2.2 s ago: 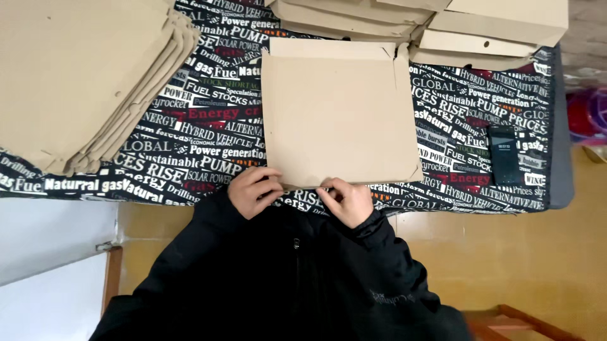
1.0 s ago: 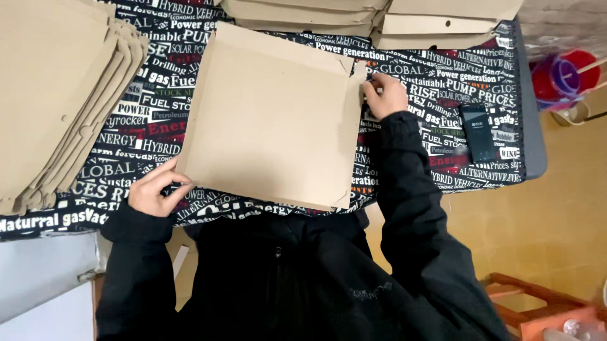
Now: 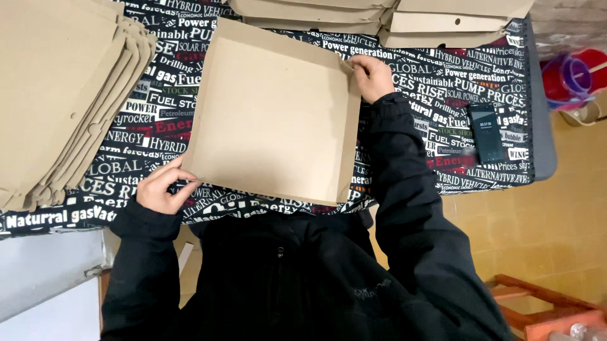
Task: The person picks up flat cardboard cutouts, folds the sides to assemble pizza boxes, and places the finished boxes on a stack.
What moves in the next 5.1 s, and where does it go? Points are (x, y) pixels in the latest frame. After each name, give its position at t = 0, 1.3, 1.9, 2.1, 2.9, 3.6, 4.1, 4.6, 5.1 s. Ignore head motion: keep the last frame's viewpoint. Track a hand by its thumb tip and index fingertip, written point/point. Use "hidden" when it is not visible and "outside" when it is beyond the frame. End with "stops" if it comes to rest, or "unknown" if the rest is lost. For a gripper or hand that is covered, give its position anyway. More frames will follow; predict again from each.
brown cardboard pizza box base: (275, 114) (270, 114) (310, 104) (312, 103) (415, 126) (425, 121) stops
brown cardboard pizza box lid: (40, 90) (40, 90) (40, 90) (40, 90) outside outside (106, 153) (100, 151) (120, 147)
left hand: (198, 180)/(193, 178) (199, 184)/(195, 180) (255, 206)/(248, 175) (123, 142)/(108, 127) (50, 144)/(58, 132) (169, 184)/(169, 174) (206, 218)/(189, 205) (190, 223)/(187, 222) (201, 217)/(189, 208)
right hand: (358, 66)/(347, 62) (344, 55)/(347, 56) (376, 125)/(377, 95) (318, 194)/(308, 167) (406, 196)/(395, 188) (291, 203)/(278, 181) (239, 191)/(241, 180) (234, 186)/(241, 179) (233, 199)/(233, 191)

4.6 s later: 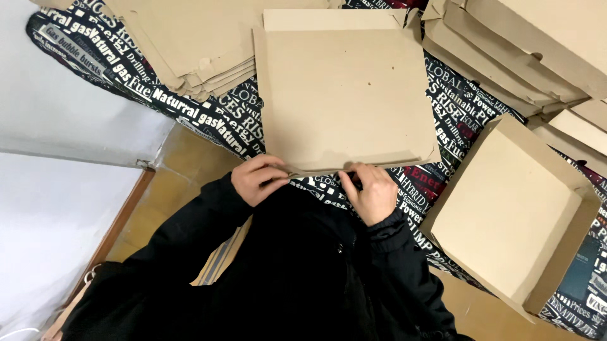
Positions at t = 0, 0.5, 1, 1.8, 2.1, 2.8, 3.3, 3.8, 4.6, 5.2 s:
brown cardboard pizza box base: (512, 214) (512, 214) (512, 214) (512, 214) (512, 214) (512, 214) (476, 204) (464, 191) (398, 148) (409, 143)
brown cardboard pizza box lid: (345, 93) (345, 98) (330, 120) (362, 163) (361, 164) (453, 193) outside outside (567, 192) outside
left hand: (289, 179)/(287, 177) (294, 179)/(291, 166) (225, 163)/(228, 156) (239, 178)/(248, 176) (240, 180)/(247, 177) (344, 166)/(350, 165) (414, 247)/(441, 221) (416, 221)/(407, 206) (333, 187)/(321, 181) (337, 187)/(327, 182)
right hand: (340, 171)/(349, 170) (336, 182)/(340, 175) (467, 187)/(478, 175) (531, 160)/(514, 139) (527, 156)/(504, 134) (561, 268)/(547, 248) outside outside (488, 255)/(538, 257) (526, 272)/(595, 278)

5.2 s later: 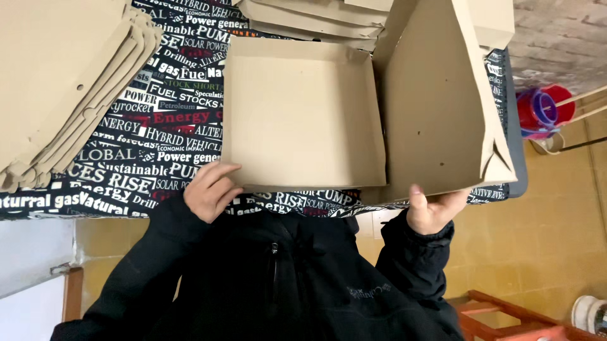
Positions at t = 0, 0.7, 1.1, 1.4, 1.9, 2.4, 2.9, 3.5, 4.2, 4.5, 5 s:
brown cardboard pizza box lid: (438, 99) (304, 119) (306, 127) (308, 122) (307, 123) (323, 135) (516, 66) outside outside stops
brown cardboard pizza box base with hole: (43, 71) (43, 71) (43, 71) (43, 71) (43, 71) (43, 71) (43, 71) (43, 71) outside (41, 80) (178, 122)
left hand: (242, 189)/(231, 190) (245, 198)/(238, 183) (243, 192)/(220, 153) (232, 207)/(217, 146) (260, 45)/(244, 32) (279, 41)/(269, 43) (317, 48)/(318, 26) (88, 132)/(58, 116) (39, 120)/(45, 105) (126, 166)/(135, 151) (271, 186)/(265, 150)
right hand: (410, 181)/(453, 158) (281, 192)/(271, 163) (275, 202)/(259, 172) (268, 206)/(256, 173) (374, 191)/(386, 190) (388, 203)/(385, 191) (551, 168)/(541, 150) (557, 26)/(547, 26) (553, 31)/(555, 34) (408, 89)/(413, 71) (270, 171)/(267, 143)

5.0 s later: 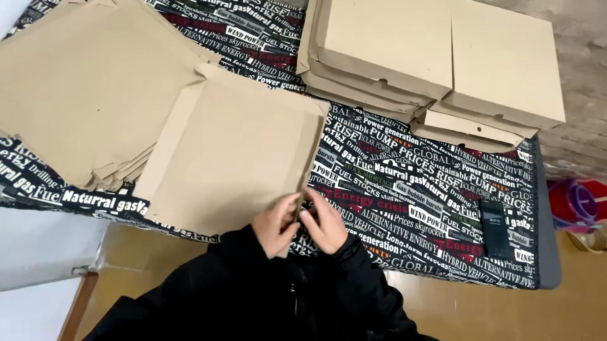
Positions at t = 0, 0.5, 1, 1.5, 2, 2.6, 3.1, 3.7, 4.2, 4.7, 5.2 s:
brown cardboard pizza box base with hole: (232, 156) (252, 162) (284, 174) (315, 168) (327, 174) (334, 166) (341, 166) (344, 166) (344, 166) (347, 167) (373, 179)
left hand: (300, 225)/(301, 192) (198, 176)/(178, 158) (183, 189)/(194, 161) (243, 201)/(244, 194) (267, 226)/(270, 206) (267, 218)/(264, 218) (273, 221)/(272, 220) (277, 224)/(277, 217) (277, 218)/(273, 216) (279, 220)/(275, 217) (193, 152)/(188, 140)
right hand: (302, 211)/(304, 186) (346, 203)/(344, 197) (367, 185)/(360, 171) (384, 131)/(377, 122) (331, 244)/(326, 235) (345, 236)/(335, 230) (344, 237)/(336, 231) (344, 237)/(336, 234) (344, 237)/(338, 232) (350, 239)/(341, 232) (384, 249)/(376, 241)

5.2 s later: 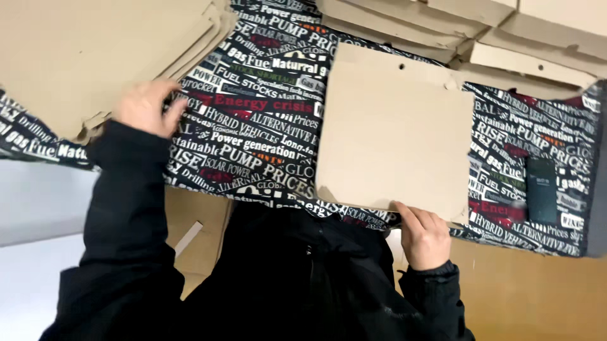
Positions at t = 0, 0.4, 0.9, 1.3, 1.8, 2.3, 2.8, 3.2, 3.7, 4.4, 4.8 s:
brown cardboard pizza box base with hole: (396, 133) (420, 141) (445, 147) stops
brown cardboard pizza box lid: (90, 43) (77, 42) (79, 44) (225, 102) (227, 102) (233, 104) (242, 101) (245, 101) (243, 102) (227, 101) (235, 99)
left hand: (184, 102)/(177, 88) (141, 74)/(140, 73) (142, 82)/(143, 80) (255, 183)/(255, 179) (189, 207)/(183, 178) (202, 197)/(199, 196) (211, 192)/(201, 193) (200, 198)/(198, 196) (205, 196)/(198, 193) (178, 181)/(167, 174) (157, 180)/(149, 176)
right hand: (404, 213)/(396, 204) (428, 217)/(417, 212) (432, 225)/(443, 205) (308, 202)/(304, 182) (292, 173)/(289, 171) (291, 174)/(288, 172) (287, 172)/(285, 172) (290, 172)/(287, 171) (285, 173)/(283, 173) (298, 193)/(294, 180) (347, 198)/(344, 187)

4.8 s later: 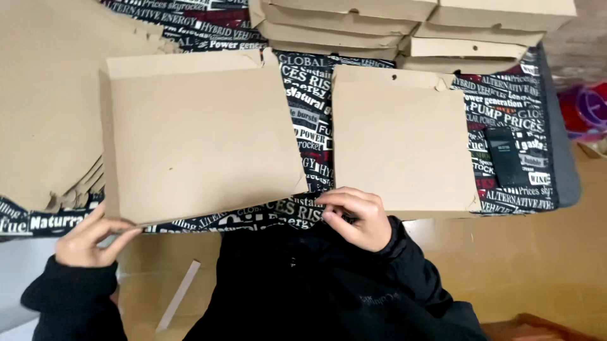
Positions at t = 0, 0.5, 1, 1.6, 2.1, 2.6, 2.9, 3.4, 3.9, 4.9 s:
brown cardboard pizza box base with hole: (403, 140) (403, 140) (403, 140) (403, 140) (403, 140) (403, 140) (403, 140) (386, 151) (347, 159) (321, 143)
brown cardboard pizza box lid: (201, 137) (277, 157) (382, 157) (368, 156) (358, 154) (438, 129) (536, 140) outside (594, 146) (481, 122)
left hand: (138, 231)/(129, 228) (142, 226)/(147, 221) (239, 184)/(241, 177) (233, 187)/(233, 181) (230, 189)/(230, 183) (292, 152)/(293, 145) (342, 152)/(332, 84) (340, 214)/(334, 211) (270, 218)/(268, 217) (262, 85)/(249, 65)
right hand: (322, 211)/(317, 201) (448, 135)/(456, 114) (559, 155)/(539, 121) (538, 150)/(512, 127) (516, 135)/(499, 116) (569, 182)/(547, 143) outside outside outside (473, 166)/(530, 146)

